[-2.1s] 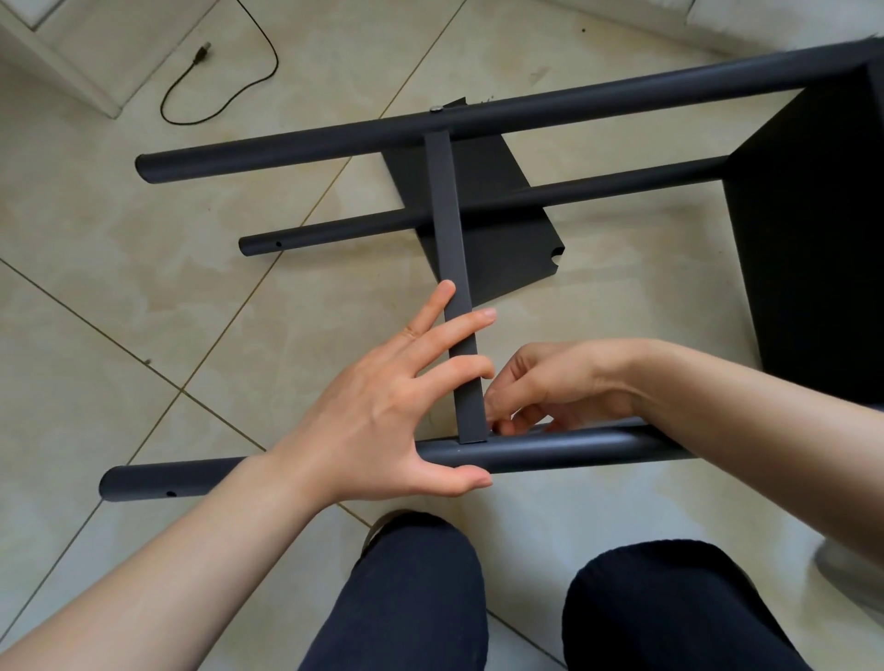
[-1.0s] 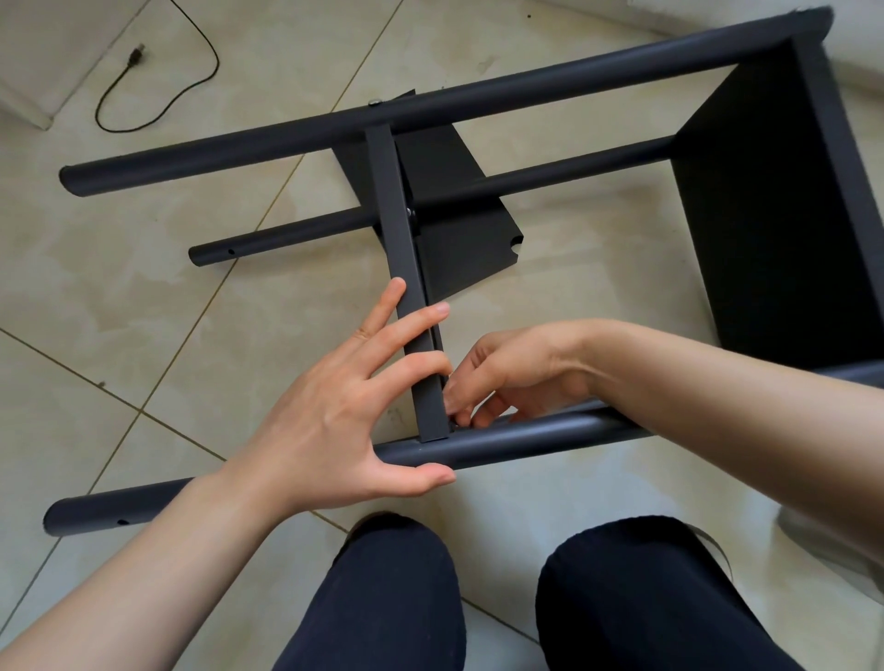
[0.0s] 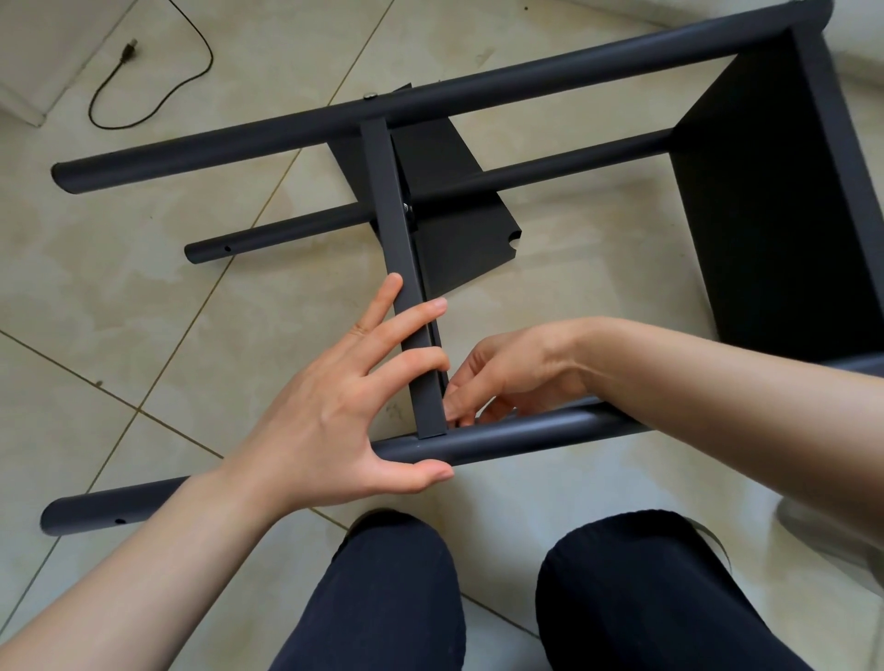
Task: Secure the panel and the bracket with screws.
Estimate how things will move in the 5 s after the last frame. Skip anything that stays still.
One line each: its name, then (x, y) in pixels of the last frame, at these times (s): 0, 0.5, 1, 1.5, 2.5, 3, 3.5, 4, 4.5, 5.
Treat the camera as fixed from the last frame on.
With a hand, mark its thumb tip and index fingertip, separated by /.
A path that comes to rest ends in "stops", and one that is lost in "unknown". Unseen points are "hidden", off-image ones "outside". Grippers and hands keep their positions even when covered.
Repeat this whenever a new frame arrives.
left hand: (461, 466)/(452, 371) (459, 466)/(451, 371) (460, 468)/(453, 369) (458, 468)/(452, 370) (458, 467)/(455, 370) (458, 468)/(455, 371) (457, 468)/(453, 369) (457, 470)/(458, 365) (435, 468)/(412, 341) (365, 440)/(328, 434)
right hand: (436, 417)/(450, 429) (437, 418)/(447, 428) (435, 419)/(439, 423) (436, 420)/(451, 426) (439, 418)/(451, 422) (440, 418)/(443, 421) (439, 418)/(455, 426) (436, 382)/(445, 408) (476, 427)/(477, 423) (478, 433)/(468, 401)

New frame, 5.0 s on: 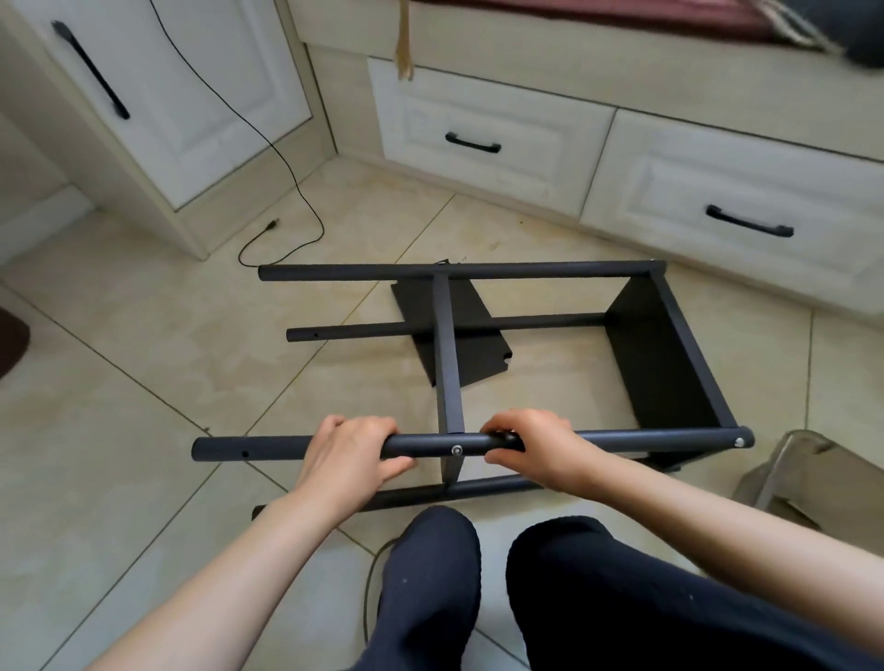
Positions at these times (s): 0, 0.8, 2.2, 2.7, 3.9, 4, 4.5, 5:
black metal shelf rack: (447, 360) (509, 262) (774, 252) (790, 257) (838, 263) (832, 265) (849, 284) (839, 267)
left hand: (418, 449)/(398, 444) (456, 285)/(468, 257) (729, 381)/(801, 299) (703, 374)/(841, 295) (685, 369)/(736, 289) (686, 369)/(731, 303) (787, 413)/(825, 340) (875, 411)/(851, 363)
right hand: (483, 452)/(478, 437) (549, 361)/(542, 343) (794, 417)/(808, 372) (818, 419)/(831, 397) (827, 350)/(782, 347) (822, 359)/(772, 347) (847, 378)/(788, 361) outside/(836, 365)

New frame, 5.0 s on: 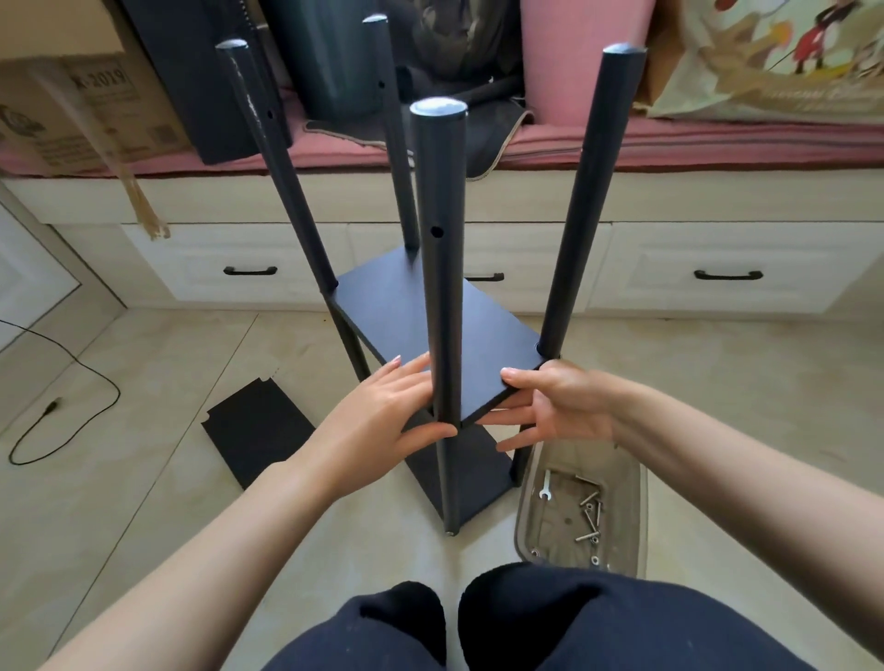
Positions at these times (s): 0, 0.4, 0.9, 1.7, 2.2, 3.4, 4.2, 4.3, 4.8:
black metal shelf rack: (431, 332) (452, 320) (463, 336) (472, 339) (472, 338) (454, 337) (452, 340) (451, 341) (455, 348)
left hand: (455, 426)/(460, 391) (547, 413)/(543, 368) (565, 422)/(561, 384) (564, 413)/(549, 382) (567, 408)/(550, 381) (554, 444)/(555, 370) (555, 442)/(559, 368) (554, 439)/(560, 367) (511, 415)/(511, 437)
right hand: (496, 378)/(477, 387) (542, 355)/(522, 376) (580, 364)/(563, 399) (611, 527)/(593, 516) (589, 514)/(577, 510) (571, 472)/(564, 460) (574, 465)/(568, 457) (570, 463)/(565, 455) (566, 457)/(569, 449)

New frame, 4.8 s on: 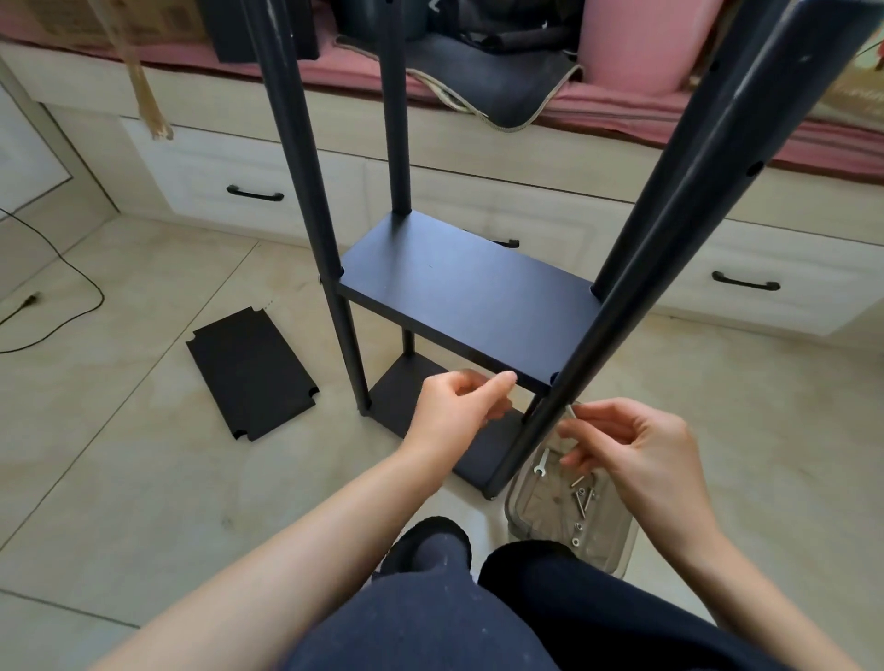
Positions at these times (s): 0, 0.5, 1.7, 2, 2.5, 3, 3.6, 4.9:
silver screw: (572, 412) (571, 411) (574, 420) (576, 425) (578, 425) (579, 429) (583, 427) hidden
left hand: (513, 376)/(509, 398) (544, 379)/(554, 392) (543, 377)/(553, 391) (545, 376)/(557, 387) (568, 388)/(565, 390) (570, 396)/(572, 388) (566, 398)/(565, 386) (538, 366)/(546, 378)
right hand: (563, 426)/(568, 419) (560, 428)/(568, 417) (566, 433)/(579, 428) (567, 436)/(581, 432) (570, 440)/(584, 442) (566, 446)/(588, 439) (578, 439)/(585, 433) (554, 420)/(556, 387)

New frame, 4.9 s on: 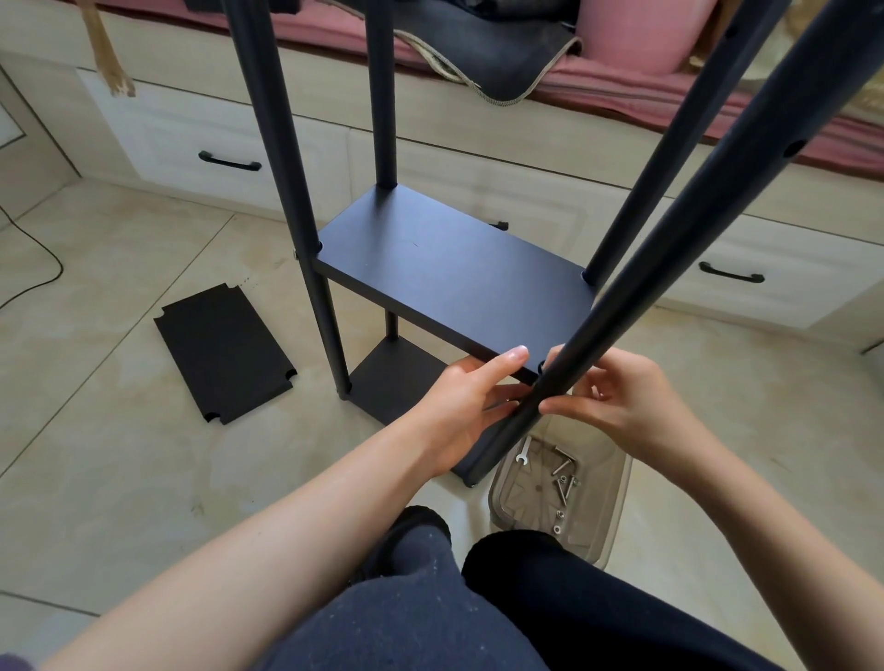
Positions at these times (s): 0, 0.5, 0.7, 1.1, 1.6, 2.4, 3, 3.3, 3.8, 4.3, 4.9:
black metal shelf rack: (454, 277) (455, 276) (455, 275) (454, 274) (452, 274) (447, 274) (449, 271) (445, 268) (450, 258) (455, 253) (473, 260)
left hand: (525, 353)/(533, 366) (523, 350)/(529, 378) (523, 343)/(527, 368) (522, 346)/(532, 379) (524, 348)/(532, 376) (517, 349)/(526, 372) (510, 367)/(535, 317) (523, 388)/(550, 323) (553, 385)/(553, 324) (546, 363)/(538, 319) (541, 355)/(532, 323)
right hand: (541, 410)/(544, 376) (538, 410)/(541, 379) (544, 411)/(547, 372) (541, 404)/(549, 365) (535, 410)/(543, 375) (530, 398)/(528, 342) (537, 390)/(553, 349) (536, 385)/(546, 344) (561, 339)/(561, 325) (594, 424)/(588, 415) (529, 502)/(526, 499)

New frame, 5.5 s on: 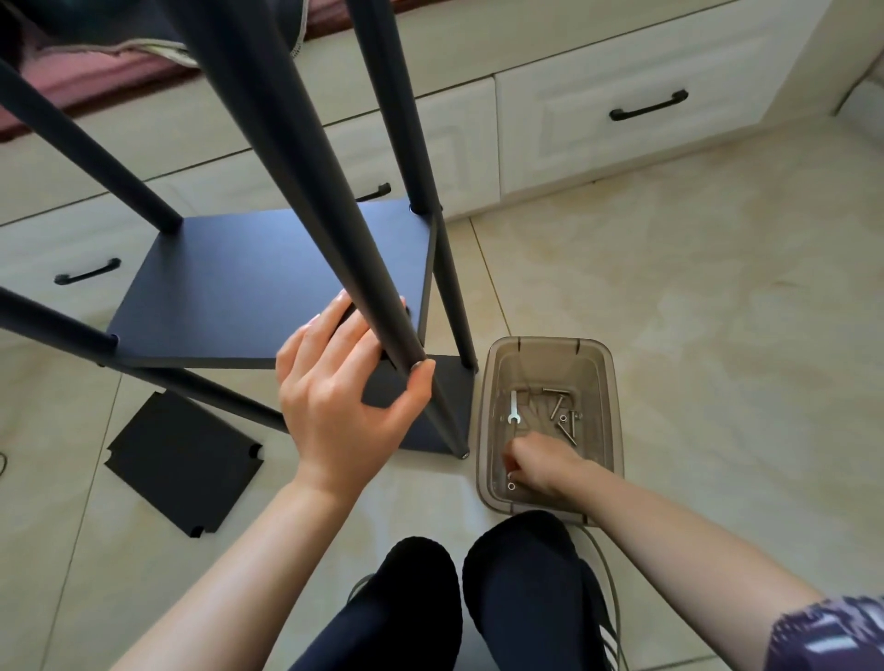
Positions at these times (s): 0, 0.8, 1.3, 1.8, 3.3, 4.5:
black metal shelf rack: (279, 288) (279, 288) (279, 288) (277, 289) (263, 285) outside
left hand: (416, 346)/(401, 317) (416, 344)/(398, 312) (417, 344)/(398, 314) (416, 343)/(397, 318) (422, 351)/(397, 274) outside
right hand: (517, 469)/(516, 467) (526, 469)/(519, 466) (535, 462)/(522, 458) (511, 445)/(505, 443) (427, 324)/(409, 358) (26, 380)/(45, 411)

